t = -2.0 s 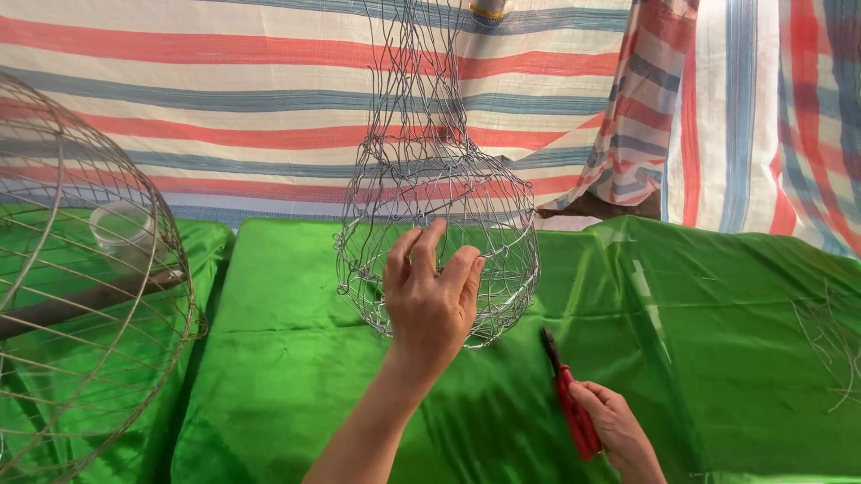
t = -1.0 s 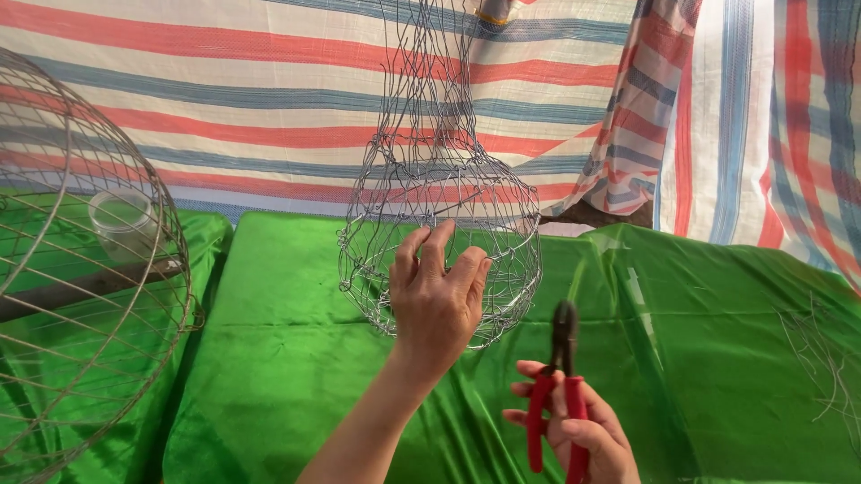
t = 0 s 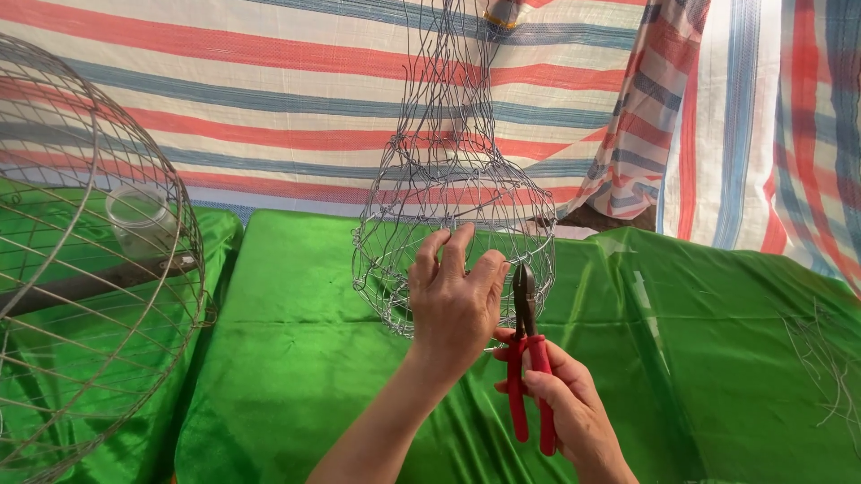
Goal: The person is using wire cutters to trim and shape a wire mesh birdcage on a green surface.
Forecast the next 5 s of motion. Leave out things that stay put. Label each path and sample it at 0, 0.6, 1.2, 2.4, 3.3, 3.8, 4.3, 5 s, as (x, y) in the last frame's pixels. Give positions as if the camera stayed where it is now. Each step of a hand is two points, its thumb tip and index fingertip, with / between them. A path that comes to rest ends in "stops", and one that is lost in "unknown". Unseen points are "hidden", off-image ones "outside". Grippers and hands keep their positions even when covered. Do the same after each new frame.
small silver wire mesh cage: (453, 239) (455, 241) (453, 242) (464, 243) (468, 245) (467, 249) stops
red-handled wire cutters: (527, 354) (532, 353) (537, 351) (524, 359) (519, 361) (538, 351) (551, 349) (549, 350)
left hand: (504, 260)/(495, 262) (506, 261)/(496, 265) (505, 262)/(498, 265) (515, 267)/(504, 274) (515, 275)/(503, 282) (512, 276)/(502, 282) (516, 279)/(505, 283) (517, 277)/(517, 284)
right hand: (525, 374)/(501, 341) (530, 371)/(505, 341) (535, 364)/(509, 341) (520, 381)/(513, 344) (516, 382)/(503, 338) (529, 372)/(530, 335) (552, 363)/(565, 327) (538, 374)/(542, 326)

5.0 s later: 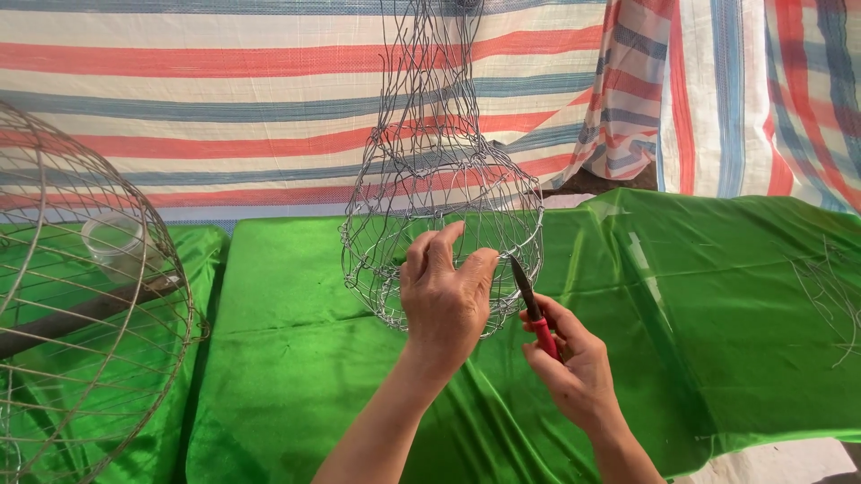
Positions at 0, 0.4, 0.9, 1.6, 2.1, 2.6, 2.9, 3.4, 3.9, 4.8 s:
red-handled wire cutters: (537, 321) (537, 321) (531, 334) (528, 338) (549, 333) (553, 355) (567, 347) (577, 341) (575, 338) (591, 329)
left hand: (490, 253)/(490, 260) (496, 253)/(491, 258) (504, 255)/(490, 259) (504, 257)/(489, 261) (502, 257)/(486, 260) (509, 261)/(493, 269) (506, 263)/(493, 265) stops
right hand: (528, 346)/(528, 298) (530, 352)/(527, 302) (529, 358)/(517, 310) (528, 360)/(510, 314) (554, 350)/(524, 317) (561, 355)/(524, 329) (575, 352)/(544, 323) (582, 345)/(547, 320) (580, 342)/(547, 322) (591, 327)/(554, 324)

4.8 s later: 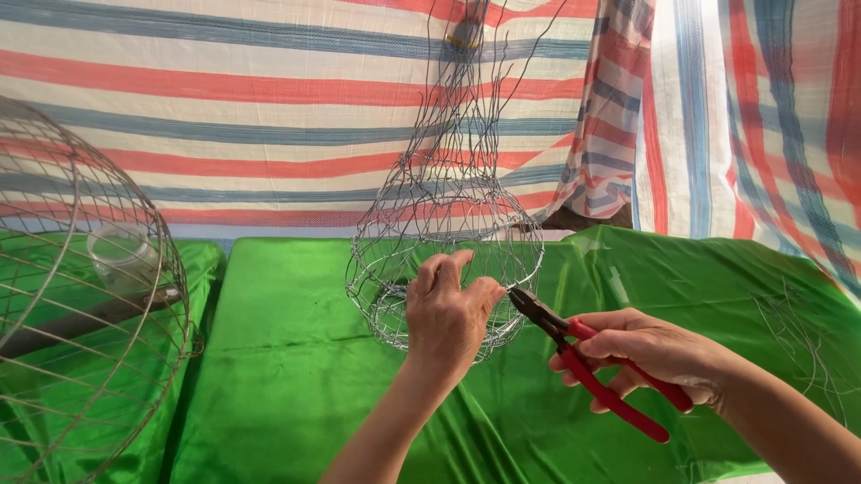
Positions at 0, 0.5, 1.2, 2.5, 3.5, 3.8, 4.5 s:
red-handled wire cutters: (580, 348) (585, 349) (586, 349) (523, 357) (512, 364) (523, 363) (512, 361)
right hand: (581, 346)/(546, 344) (583, 345)/(549, 349) (583, 347)/(560, 363) (519, 371)/(516, 334) (510, 373)/(502, 335) (518, 375)/(511, 331) (503, 374)/(507, 333)

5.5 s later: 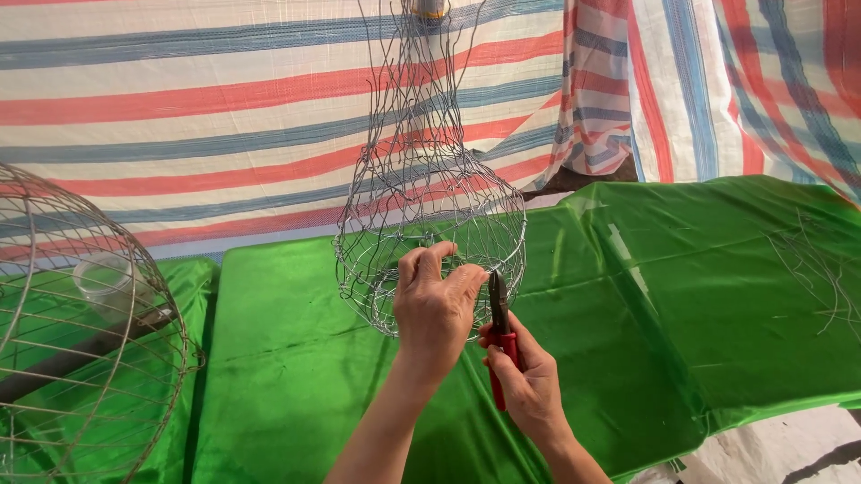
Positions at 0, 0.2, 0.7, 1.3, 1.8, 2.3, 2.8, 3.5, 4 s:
small silver wire mesh cage: (430, 242) (430, 244) (434, 239) (435, 240) (435, 240) (435, 241) (440, 240) (440, 248) (436, 278)
red-handled wire cutters: (502, 339) (510, 333) (518, 333) (509, 354) (517, 340) (523, 317) (536, 330) (544, 343) (557, 390)
left hand: (483, 268)/(476, 275) (484, 269)/(477, 276) (487, 271)/(476, 280) (489, 273)/(480, 280) (487, 277)/(479, 282) (489, 277)/(481, 283) (491, 288)/(491, 282) (463, 303)/(479, 284) (458, 350)/(452, 334)
right hand: (492, 349)/(490, 312) (501, 346)/(508, 303) (513, 346)/(519, 301) (509, 354)/(489, 323) (509, 357)/(506, 315) (532, 344)/(537, 302) (544, 355)/(543, 301) (537, 355)/(535, 308) (556, 403)/(538, 356)

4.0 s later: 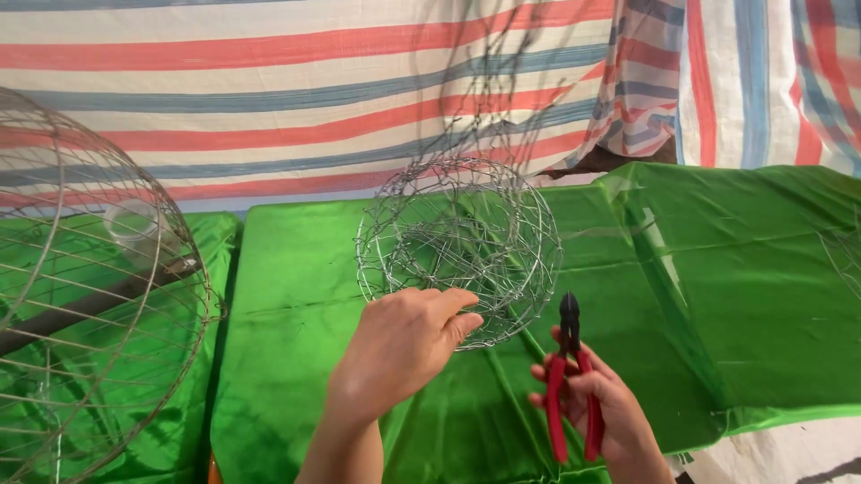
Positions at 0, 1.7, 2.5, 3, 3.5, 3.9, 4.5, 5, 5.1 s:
small silver wire mesh cage: (459, 247) (455, 244) (449, 250) (448, 250) (430, 244) (456, 260) (463, 223) (476, 223) (485, 228)
red-handled wire cutters: (572, 372) (547, 444) (544, 437) (557, 426) (555, 361) (563, 313) (576, 202) (588, 275) (573, 290)
left hand: (477, 321)/(471, 305) (462, 323)/(420, 330) (437, 324)/(405, 321) (359, 286)/(318, 247) (330, 241)/(357, 233) (346, 244)/(358, 224) (381, 269)/(358, 241) (418, 283)/(388, 249) (425, 290)/(396, 255)
right hand: (569, 385)/(555, 337) (557, 468)/(536, 426) (555, 432)/(523, 439) (562, 442)/(536, 416) (547, 391)/(542, 338) (556, 325)/(555, 275) (573, 218)/(572, 178) (580, 282)/(583, 253) (569, 297)/(568, 270)

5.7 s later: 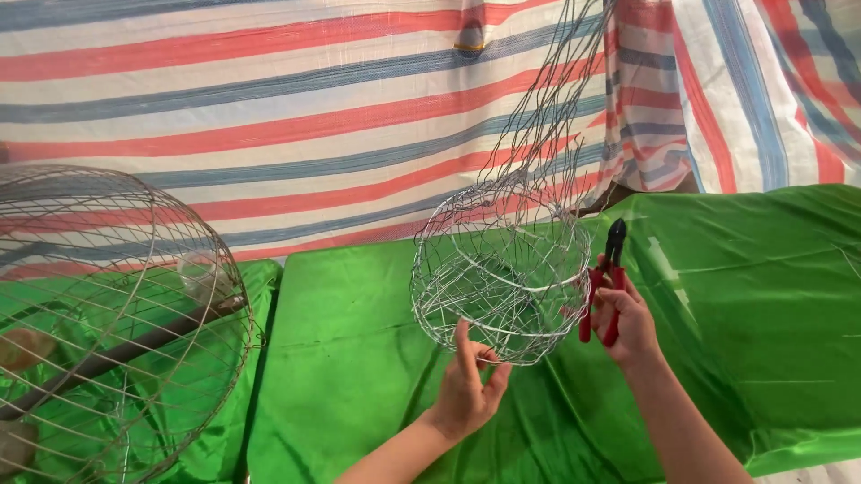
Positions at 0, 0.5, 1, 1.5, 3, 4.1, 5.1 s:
small silver wire mesh cage: (503, 266) (520, 280) (540, 294) (533, 287) (492, 254) stops
red-handled wire cutters: (607, 280) (617, 268) (632, 324) (615, 318) (617, 325) (575, 379) hidden
left hand: (506, 368)/(464, 325) (559, 436)/(526, 358) (450, 296)/(447, 280) (445, 272)/(451, 265) (509, 311)/(494, 279) (491, 296)/(490, 297) (491, 295)/(488, 305)
right hand: (598, 293)/(597, 261) (610, 282)/(613, 256) (630, 343)/(637, 319) (615, 330)/(621, 306) (615, 357)/(625, 315) (512, 283)/(509, 278) (507, 288)/(505, 284)

